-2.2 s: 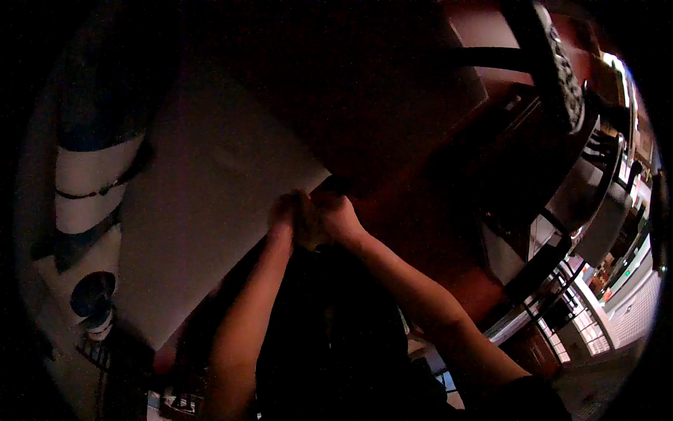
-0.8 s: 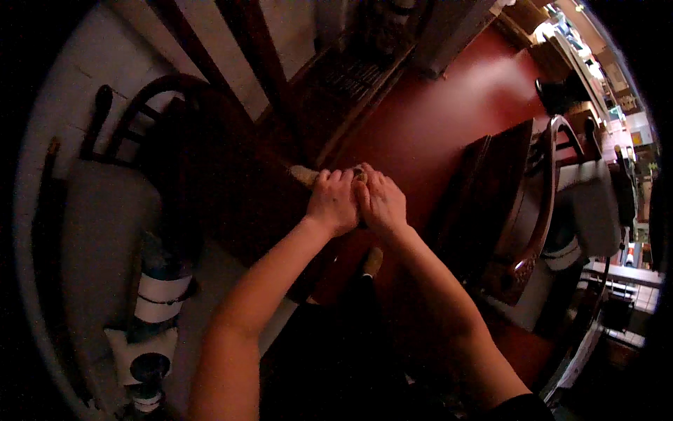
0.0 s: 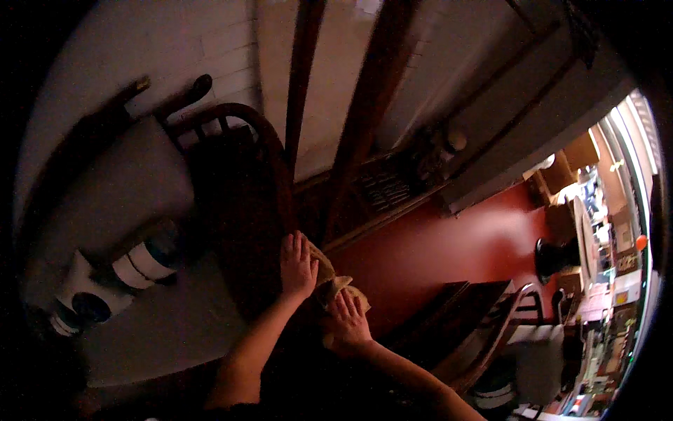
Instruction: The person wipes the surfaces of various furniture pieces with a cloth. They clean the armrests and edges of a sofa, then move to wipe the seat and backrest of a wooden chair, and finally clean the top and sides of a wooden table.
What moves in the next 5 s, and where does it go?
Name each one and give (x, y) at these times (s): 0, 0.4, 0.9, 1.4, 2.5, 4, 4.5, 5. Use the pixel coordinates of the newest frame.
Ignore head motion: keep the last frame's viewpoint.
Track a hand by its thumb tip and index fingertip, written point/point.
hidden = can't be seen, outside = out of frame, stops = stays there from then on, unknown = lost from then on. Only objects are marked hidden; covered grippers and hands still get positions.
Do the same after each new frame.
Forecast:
yellow cleaning cloth: (316, 260) (294, 212) (273, 166) (277, 168) (401, 307) (475, 351) (474, 355) (487, 332)
yellow cleaning cloth: (346, 295) (322, 268) (324, 289) (345, 300) (411, 353) (427, 394) (451, 378) (472, 362)
left hand: (316, 260)/(305, 237) (301, 219)/(278, 204) (278, 168)/(257, 164) (286, 177)/(265, 164) (400, 303)/(399, 298) (466, 367)/(478, 362) (467, 361)/(476, 364) (484, 336)/(491, 338)
right hand: (330, 325)/(330, 302) (319, 300)/(313, 278) (288, 277)/(287, 250) (305, 307)/(322, 274) (421, 346)/(413, 348) (435, 390)/(435, 396) (440, 391)/(444, 394) (477, 349)/(480, 352)

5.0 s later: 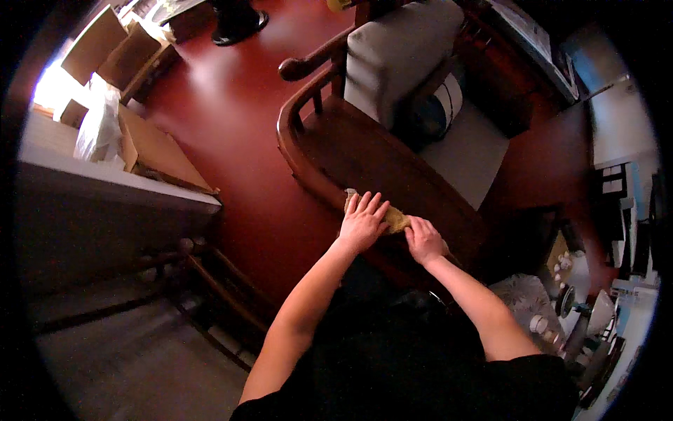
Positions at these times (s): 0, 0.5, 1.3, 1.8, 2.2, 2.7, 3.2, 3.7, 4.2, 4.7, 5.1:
yellow cleaning cloth: (379, 215) (309, 171) (302, 117) (322, 95) (337, 80) (289, 117) (311, 76) (332, 74) (350, 71) (361, 63) (357, 54)
yellow cleaning cloth: (429, 238) (347, 196) (323, 199) (303, 182) (305, 181) (304, 170) (310, 143) (318, 78) (298, 75) (330, 73) (335, 38)
left hand: (387, 224)/(386, 202) (317, 181)/(308, 155) (303, 125)/(289, 106) (325, 103)/(320, 86) (338, 93)/(334, 82) (283, 117)/(287, 117) (304, 78)/(313, 59) (324, 82)/(334, 55) (346, 78)/(341, 57) (360, 61)/(357, 54) (352, 49)/(343, 57)
right hand: (407, 229)/(411, 216) (322, 198)/(328, 175) (323, 204)/(330, 181) (302, 180)/(319, 170) (303, 180)/(319, 168) (304, 157)/(311, 162) (319, 132)/(319, 135) (314, 75)/(334, 72) (296, 77)/(316, 67) (325, 77)/(344, 75) (314, 53)/(326, 53)

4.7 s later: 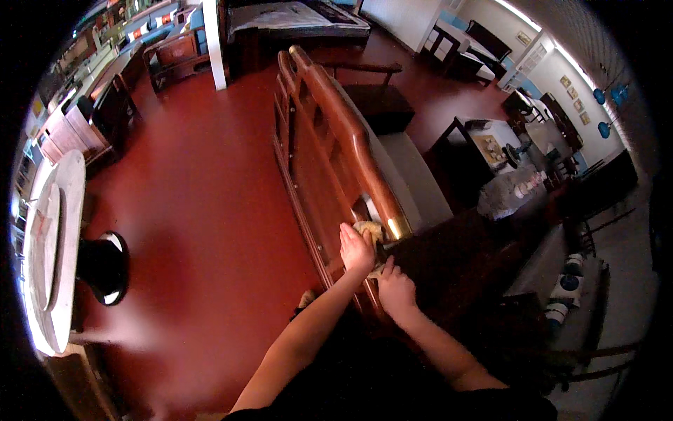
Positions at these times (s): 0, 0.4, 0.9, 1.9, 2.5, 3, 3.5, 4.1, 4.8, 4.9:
yellow cleaning cloth: (368, 232) (359, 228) (380, 172) (358, 133) (339, 99) (319, 87) (311, 77) (286, 60) (308, 85) (307, 85)
yellow cleaning cloth: (379, 269) (381, 249) (384, 207) (362, 149) (346, 107) (326, 90) (316, 84) (295, 59) hidden hidden
left hand: (369, 232)/(344, 224) (355, 229)/(346, 241) (375, 180)/(379, 160) (355, 134)/(358, 123) (339, 104)/(345, 93) (315, 94)/(325, 81) (301, 83)/(312, 76) (278, 68)/(284, 62) (286, 89)/(296, 87) (285, 90)/(295, 88)
right hand: (384, 277)/(392, 260) (346, 271)/(348, 258) (399, 209)/(422, 187) (345, 159)/(385, 136) (338, 115)/(355, 100) (317, 100)/(336, 83) (305, 94)/(324, 73) (283, 64)/(291, 55) (288, 99)/(298, 94) (288, 100)/(298, 95)

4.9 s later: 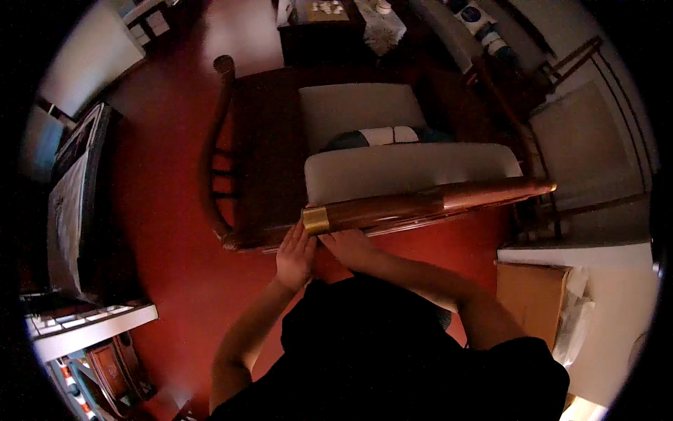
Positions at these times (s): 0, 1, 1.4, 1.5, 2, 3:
yellow cleaning cloth: (307, 211) (340, 232) (353, 241) (348, 243) (286, 284) (246, 233)
yellow cleaning cloth: hidden (390, 237) (364, 250) (360, 254) (309, 251) (272, 228)
left hand: (310, 249)/(314, 233) (347, 253)/(349, 233) (346, 244)/(351, 232) (344, 248)/(347, 234) (276, 284)/(275, 278) (259, 257)/(258, 236)
right hand: (330, 245)/(317, 228) (403, 242)/(396, 228) (372, 264)/(360, 255) (364, 267)/(353, 261) (318, 253)/(310, 242) (274, 250)/(272, 234)

